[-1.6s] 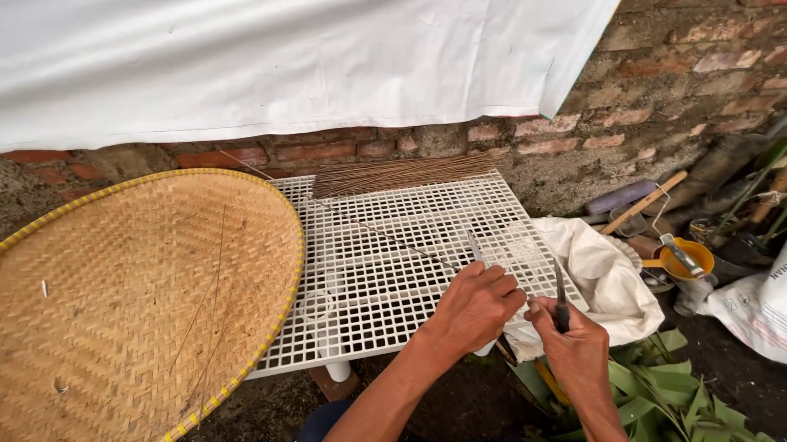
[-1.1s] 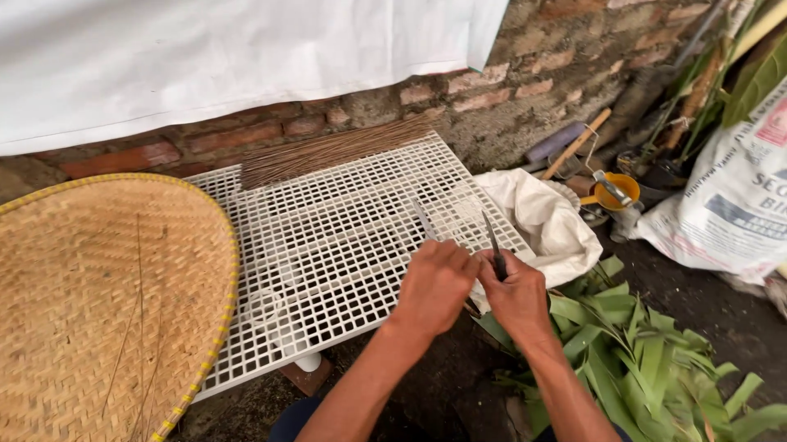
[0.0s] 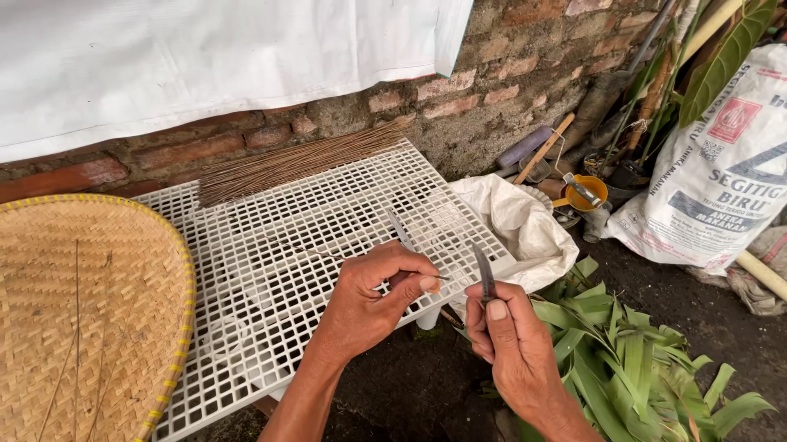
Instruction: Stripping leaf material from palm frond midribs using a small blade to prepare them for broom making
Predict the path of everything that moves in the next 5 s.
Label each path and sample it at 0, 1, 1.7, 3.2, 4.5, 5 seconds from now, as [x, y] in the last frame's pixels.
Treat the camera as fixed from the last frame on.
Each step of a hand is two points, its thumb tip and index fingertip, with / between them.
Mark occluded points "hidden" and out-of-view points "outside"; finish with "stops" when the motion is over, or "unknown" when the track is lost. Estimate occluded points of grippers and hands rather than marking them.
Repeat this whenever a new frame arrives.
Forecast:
small dark knife: [488, 285] [461, 307] [464, 307] [469, 310] stops
left hand: [436, 280]/[438, 281] [443, 299]/[446, 303] [447, 299]/[447, 306] [448, 302]/[451, 306] [449, 299]/[450, 304] [453, 303]/[453, 305]
right hand: [492, 306]/[468, 294] [467, 332]/[463, 303] [471, 335]/[469, 306] [473, 339]/[469, 310] [473, 336]/[471, 307] [472, 336]/[465, 316]

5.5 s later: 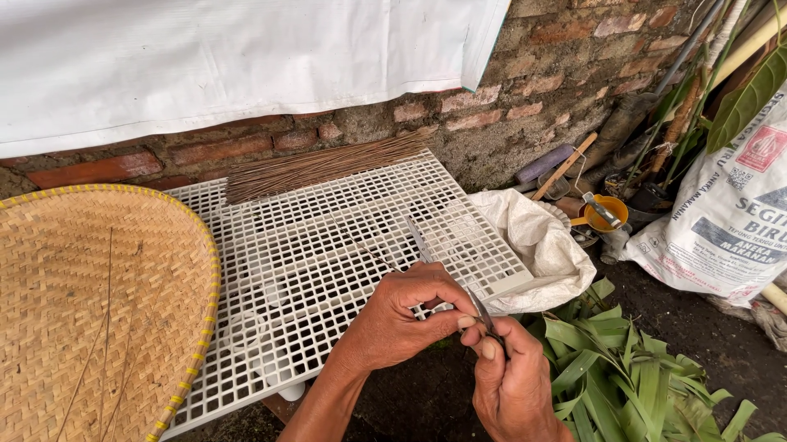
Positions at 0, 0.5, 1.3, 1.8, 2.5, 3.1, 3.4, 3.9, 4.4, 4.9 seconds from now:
thin brown palm midrib: [381, 260] [384, 261] [386, 262] [392, 264] [392, 268] [393, 270] [387, 272] [395, 277] [404, 282] [402, 281]
left hand: [474, 315]/[473, 316] [476, 315]/[476, 315] [475, 317]/[474, 321] [478, 320]/[478, 325] [476, 334]/[482, 321] [467, 328]/[474, 332] [467, 320]/[468, 309] [476, 314]/[469, 311] [486, 326]/[477, 330] [486, 318]/[474, 323]
right hand: [489, 342]/[473, 332] [490, 337]/[479, 331] [488, 343]/[493, 324] [492, 346]/[497, 329] [491, 347]/[497, 317] [486, 351]/[493, 309] [495, 351]/[506, 307] [496, 346]/[504, 304] [492, 353]/[499, 318] [485, 340]/[495, 295]

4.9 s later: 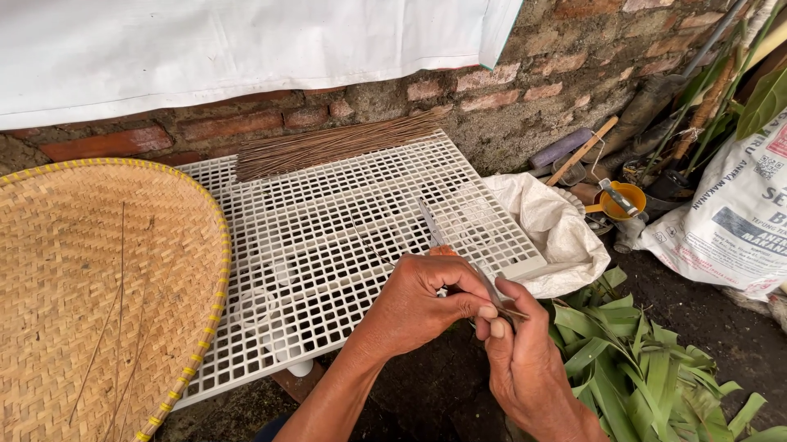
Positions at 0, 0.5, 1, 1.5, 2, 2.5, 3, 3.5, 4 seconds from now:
small dark knife: [500, 304] [519, 305] [508, 304] [500, 305] [512, 301] [524, 298] [505, 298] [511, 302] [515, 302]
thin brown palm midrib: [414, 265] [420, 279] [425, 279] [424, 279] [432, 281] [452, 286] [475, 294] [500, 302] [530, 308]
left hand: [502, 306]/[489, 310] [496, 303]/[486, 304] [499, 308]/[494, 310] [502, 305]/[491, 315] [502, 301]/[495, 306] [498, 306]/[501, 295] [509, 299]/[498, 309] [495, 300]/[487, 304] [489, 302]/[494, 297]
right hand: [498, 328]/[509, 282] [518, 329]/[524, 286] [512, 329]/[517, 301] [501, 328]/[506, 299] [514, 327]/[520, 292] [521, 326]/[524, 293] [507, 326]/[513, 287] [514, 329]/[517, 293] [515, 327]/[520, 295]

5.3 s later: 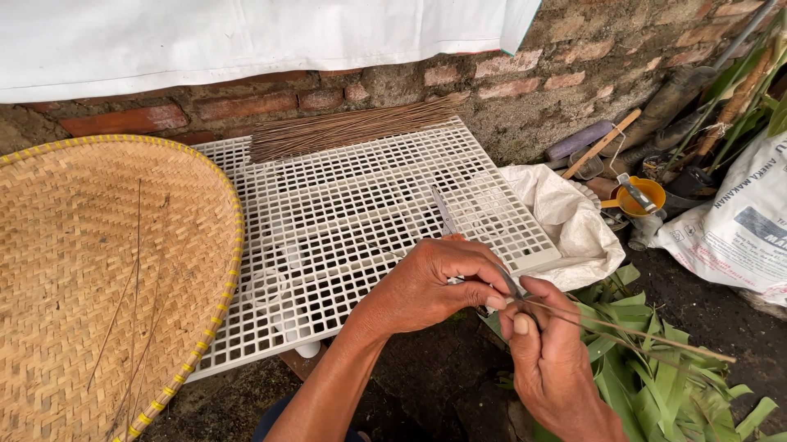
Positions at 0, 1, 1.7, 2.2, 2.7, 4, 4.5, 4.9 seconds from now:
thin brown palm midrib: [572, 313] [600, 335] [622, 324] [634, 327] [653, 321] [655, 309] [660, 311] [668, 295]
left hand: [503, 296]/[508, 299] [499, 292]/[499, 298] [505, 292]/[499, 292] [497, 282]/[496, 280] [504, 288]/[504, 286] [509, 285]/[503, 286] [505, 280]/[504, 278] [509, 281]/[509, 277]

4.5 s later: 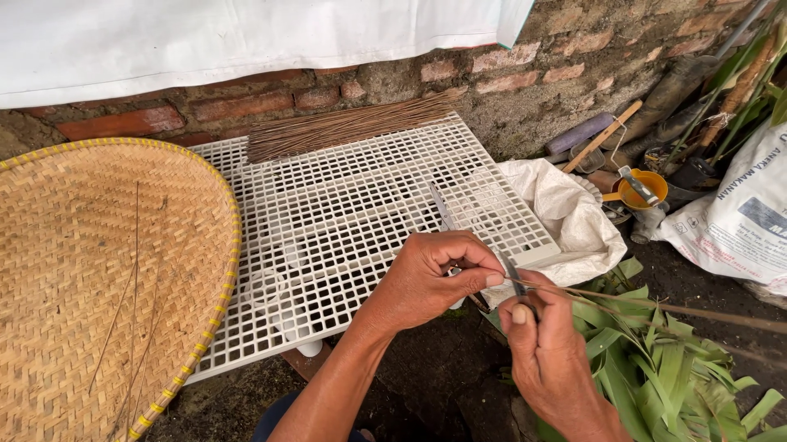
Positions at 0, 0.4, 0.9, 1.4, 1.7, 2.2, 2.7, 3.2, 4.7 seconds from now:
thin brown palm midrib: [658, 306] [665, 289] [662, 292] [661, 287] [663, 286] [665, 282] [664, 299] [667, 321] [656, 313]
left hand: [501, 277]/[500, 275] [504, 278]/[504, 274] [504, 276]/[504, 274] [505, 273]/[503, 273] [496, 269]/[496, 268] [497, 271]/[498, 265] [498, 278]/[500, 245] [485, 269]/[488, 261] [483, 283]/[483, 277]

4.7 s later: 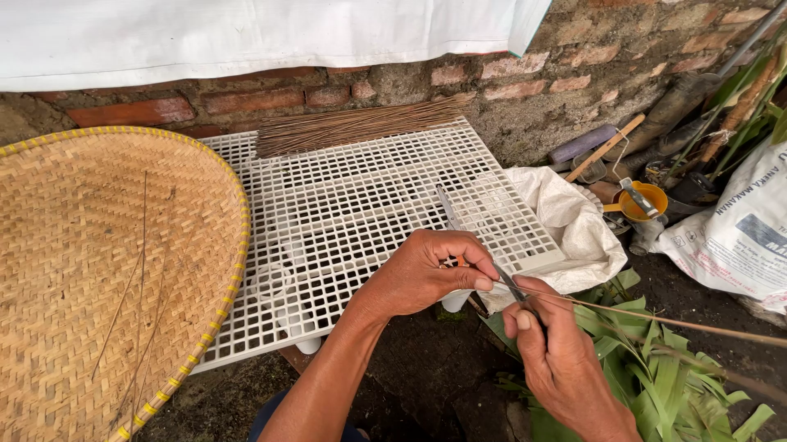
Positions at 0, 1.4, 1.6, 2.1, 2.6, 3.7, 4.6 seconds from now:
small dark knife: [518, 295] [511, 296] [515, 295] [509, 298] [512, 289] [519, 281] [503, 289]
thin brown palm midrib: [664, 320] [667, 330] [664, 345] [670, 358] [662, 379] hidden hidden
left hand: [493, 285]/[493, 280] [493, 289]/[494, 285] [490, 283]/[489, 277] [497, 289]/[495, 286] [526, 308]/[531, 254] [338, 116]/[346, 144] outside
right hand: [520, 320]/[518, 280] [514, 319]/[512, 276] [519, 319]/[517, 280] [512, 322]/[509, 283] [519, 317]/[516, 282] [521, 290]/[524, 260] [509, 308]/[507, 271]

